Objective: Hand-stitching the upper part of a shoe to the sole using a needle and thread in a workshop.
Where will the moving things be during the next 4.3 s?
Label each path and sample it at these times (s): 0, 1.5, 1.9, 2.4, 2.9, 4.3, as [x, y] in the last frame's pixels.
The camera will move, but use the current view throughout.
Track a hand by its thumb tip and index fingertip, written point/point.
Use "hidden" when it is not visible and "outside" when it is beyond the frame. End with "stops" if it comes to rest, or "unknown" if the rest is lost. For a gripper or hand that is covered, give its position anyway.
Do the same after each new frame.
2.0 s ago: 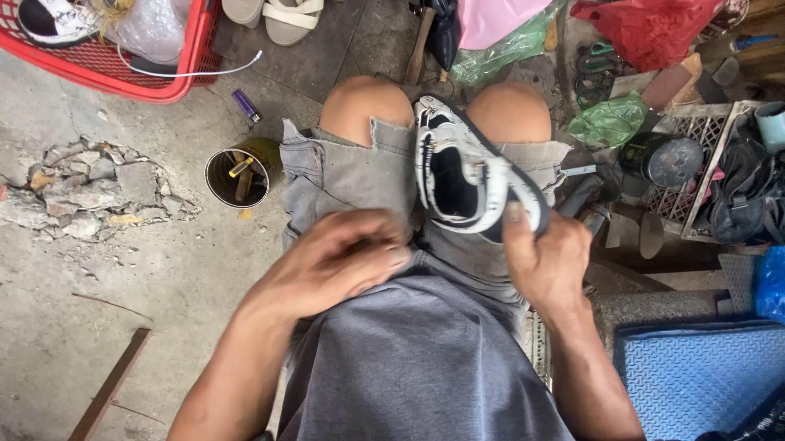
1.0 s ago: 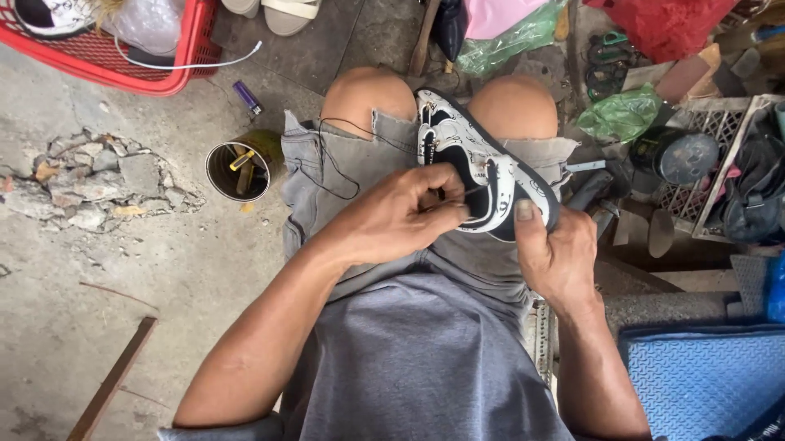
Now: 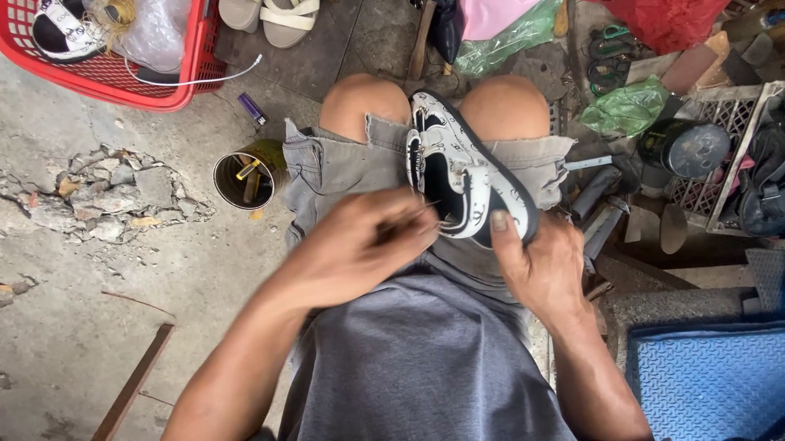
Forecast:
white patterned sandal with black sole: [469, 169] [418, 192] [456, 180] [473, 174] [487, 164] [542, 155]
long metal stitching needle: [444, 225] [390, 232] [443, 257] [467, 218] [508, 186] hidden
left hand: [426, 235]/[427, 245] [389, 226]/[376, 166] [439, 239]/[448, 246] [428, 266]/[445, 231] [470, 239]/[491, 196] [399, 188]/[390, 205]
right hand: [499, 216]/[516, 255] [456, 268]/[484, 167] [491, 254]/[522, 233] [577, 196]/[558, 242] [568, 192]/[555, 229] [430, 253]/[480, 199]

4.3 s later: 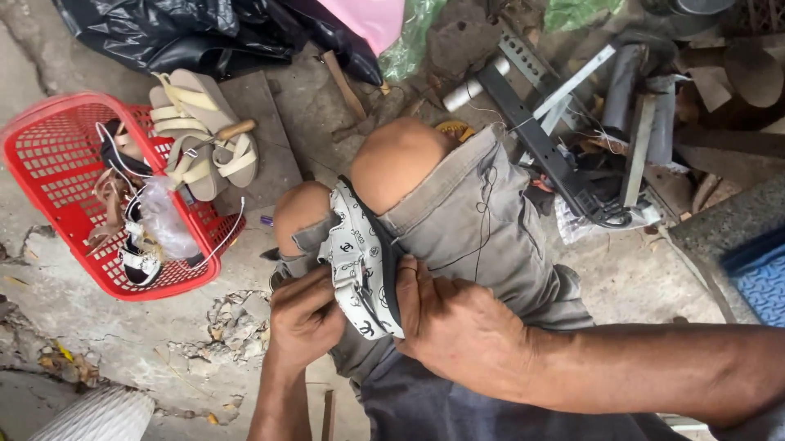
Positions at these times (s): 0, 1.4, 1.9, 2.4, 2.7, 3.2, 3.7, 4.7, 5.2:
white patterned sandal with black sole: [364, 260] [298, 360] [299, 359] [318, 335] [313, 342] [313, 342] [381, 270] [402, 233] [399, 242]
long metal stitching needle: hidden hidden [378, 253] [332, 285] [312, 300] [331, 294] [357, 286] [392, 283] [375, 272]
left hand: [341, 282]/[338, 304] [340, 296]/[349, 272] [344, 298]/[354, 283] [350, 288]/[350, 283] [316, 309]/[303, 320] [300, 317]/[331, 319] [339, 295]/[348, 267] [393, 297]/[389, 312] [351, 283]/[355, 287]
right hand: [396, 324]/[405, 260] [434, 355]/[412, 354] [405, 299]/[372, 265] [398, 308]/[344, 286] [398, 285]/[373, 264] [483, 303]/[464, 313] [435, 299]/[441, 227] [464, 228]/[489, 229] [462, 238]/[488, 237]

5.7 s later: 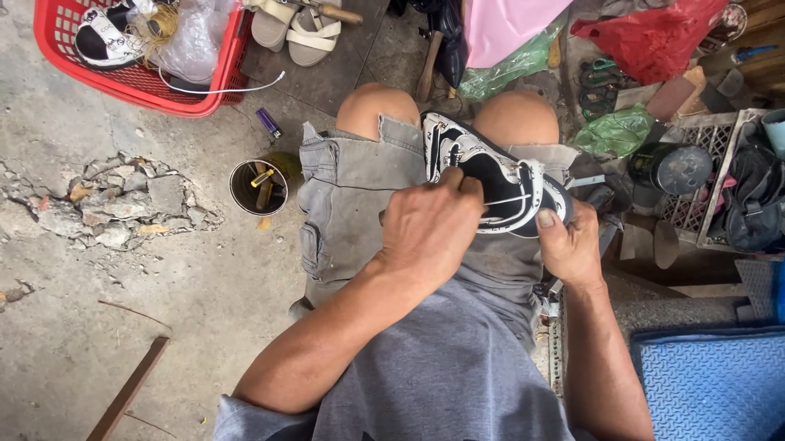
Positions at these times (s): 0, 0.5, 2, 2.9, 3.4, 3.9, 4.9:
white patterned sandal with black sole: [494, 175] [486, 172] [468, 170] [512, 172] [506, 174] [484, 178] [451, 175]
long metal stitching needle: [503, 201] hidden [459, 217] [533, 208] [541, 202] hidden hidden
black thread: hidden hidden hidden [398, 166] hidden hidden [570, 207]
left hand: [468, 211]/[466, 207] [410, 230]/[412, 236] [446, 203]/[444, 219] [492, 254]/[516, 215] [500, 246]/[530, 206] [413, 221]/[425, 211] [403, 196]/[405, 205]
right hand: [542, 214]/[541, 231] [524, 211]/[517, 232] [489, 252]/[521, 252] [571, 216]/[565, 259] [564, 221]/[550, 245] [467, 234]/[501, 233] [463, 230]/[475, 207]

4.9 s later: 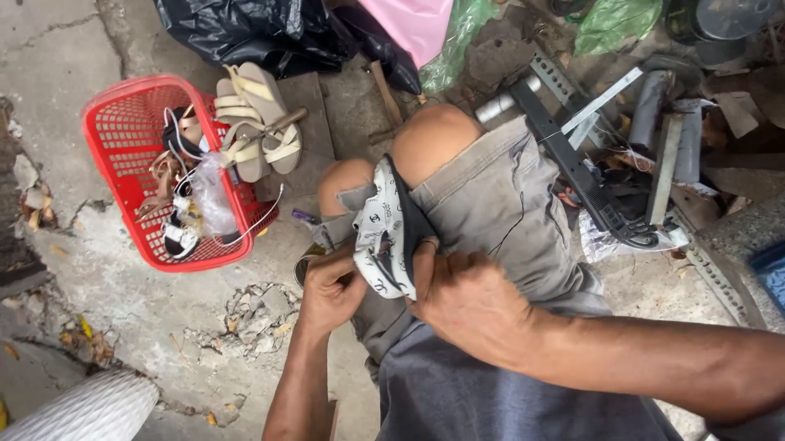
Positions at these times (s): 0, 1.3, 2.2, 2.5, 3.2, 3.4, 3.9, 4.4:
white patterned sandal with black sole: [392, 230] [409, 235] [407, 237] [403, 236] [400, 242] [409, 237] [413, 235] [385, 254]
left hand: [374, 261]/[380, 268] [397, 268]/[398, 274] [384, 273]/[392, 259] [384, 277]/[396, 257] [381, 273]/[381, 265] [395, 270]/[402, 271] [392, 287]/[392, 273] [365, 278]/[355, 277]
right hand: [433, 269]/[435, 243] [431, 296]/[454, 251] [467, 275]/[449, 264] [463, 270]/[432, 227] [483, 265]/[405, 221] [499, 254]/[409, 232] [496, 246]/[459, 232] [455, 269]/[409, 257]

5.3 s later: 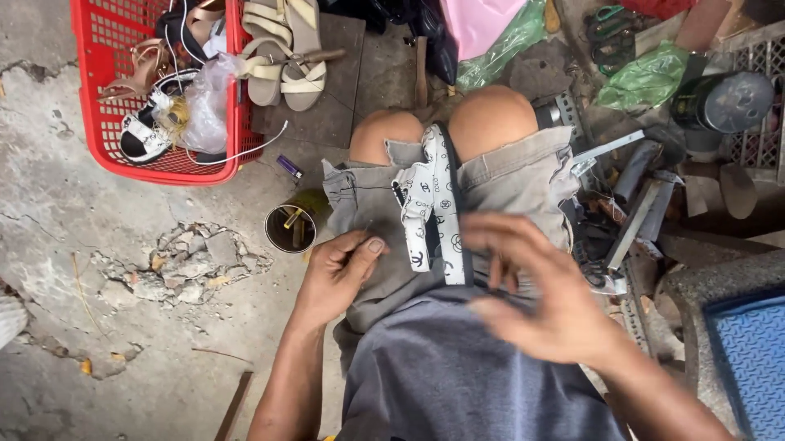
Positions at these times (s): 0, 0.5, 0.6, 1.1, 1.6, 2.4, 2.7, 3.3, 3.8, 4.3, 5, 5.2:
white patterned sandal with black sole: [433, 206] [485, 177] [481, 177] [484, 175] [485, 178] [482, 178] [484, 177] [485, 177] [485, 177] [485, 179] [452, 174] [446, 181]
long metal stitching needle: hidden [427, 222] [455, 217] [493, 189] [509, 188] [492, 203] [529, 186] [525, 183] [499, 195] [514, 192] [221, 304] [228, 313]
black thread: hidden hidden hidden [362, 196] [357, 196] [362, 198] [366, 198] [367, 198] [368, 201] [363, 202] [370, 242] [364, 245]
left hand: [379, 242]/[384, 261] [431, 231]/[437, 228] [457, 227]/[462, 223] [497, 215]/[493, 216] [477, 201]/[468, 202] [485, 213]/[486, 203] [502, 202]/[498, 195] [501, 203]/[498, 190] [490, 220]/[484, 226] [480, 207]/[475, 205] [284, 290]/[304, 305] [281, 301]/[304, 311]
right hand: [470, 306]/[474, 249] [556, 197]/[553, 195] [551, 191]/[546, 195] [548, 194]/[541, 202] [538, 201]/[536, 209] [542, 199]/[533, 196] [550, 200]/[541, 201] [547, 198]/[540, 200] [549, 200]/[541, 191] [546, 202]/[541, 205] [476, 222]/[503, 206] [628, 171]/[606, 176]

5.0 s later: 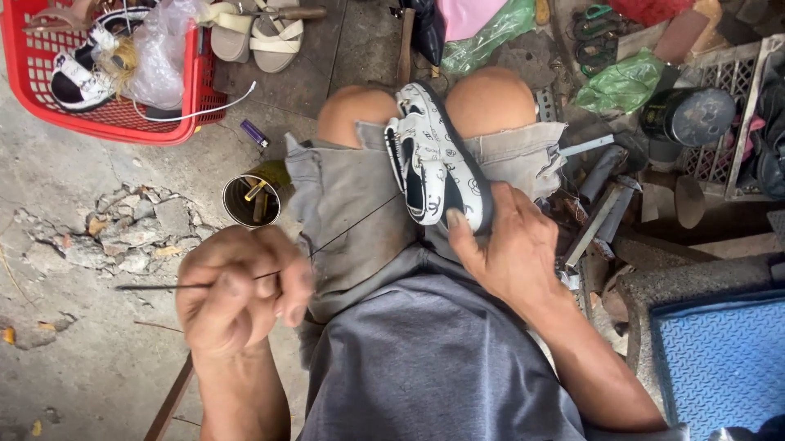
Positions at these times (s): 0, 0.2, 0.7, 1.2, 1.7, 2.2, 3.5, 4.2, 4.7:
white patterned sandal with black sole: [438, 159] [431, 166] [431, 166] [457, 186] [458, 181] [455, 179] [418, 172] [417, 176] [423, 164]
long metal stitching needle: [166, 287] [174, 296] [270, 240] [466, 208] [471, 205] [477, 197] hidden [375, 203] [423, 191]
black thread: [350, 228] [336, 228] [336, 201] [336, 184] [348, 182] [348, 182] hidden [567, 175] [498, 174]
left hand: [245, 275]/[266, 291] [240, 285]/[266, 297] [287, 248]/[288, 212] [433, 254]/[448, 201] [439, 255]/[456, 204] [444, 246]/[461, 203] [369, 206]/[368, 191] [373, 209]/[366, 197] [408, 214]/[394, 198]
right hand: [456, 213]/[485, 197] [609, 174]/[588, 177] [443, 255]/[486, 179] [501, 223]/[508, 250] [500, 220]/[503, 243] [502, 219]/[501, 235] [381, 239]/[442, 201] [447, 221]/[441, 186] [491, 222]/[480, 204]

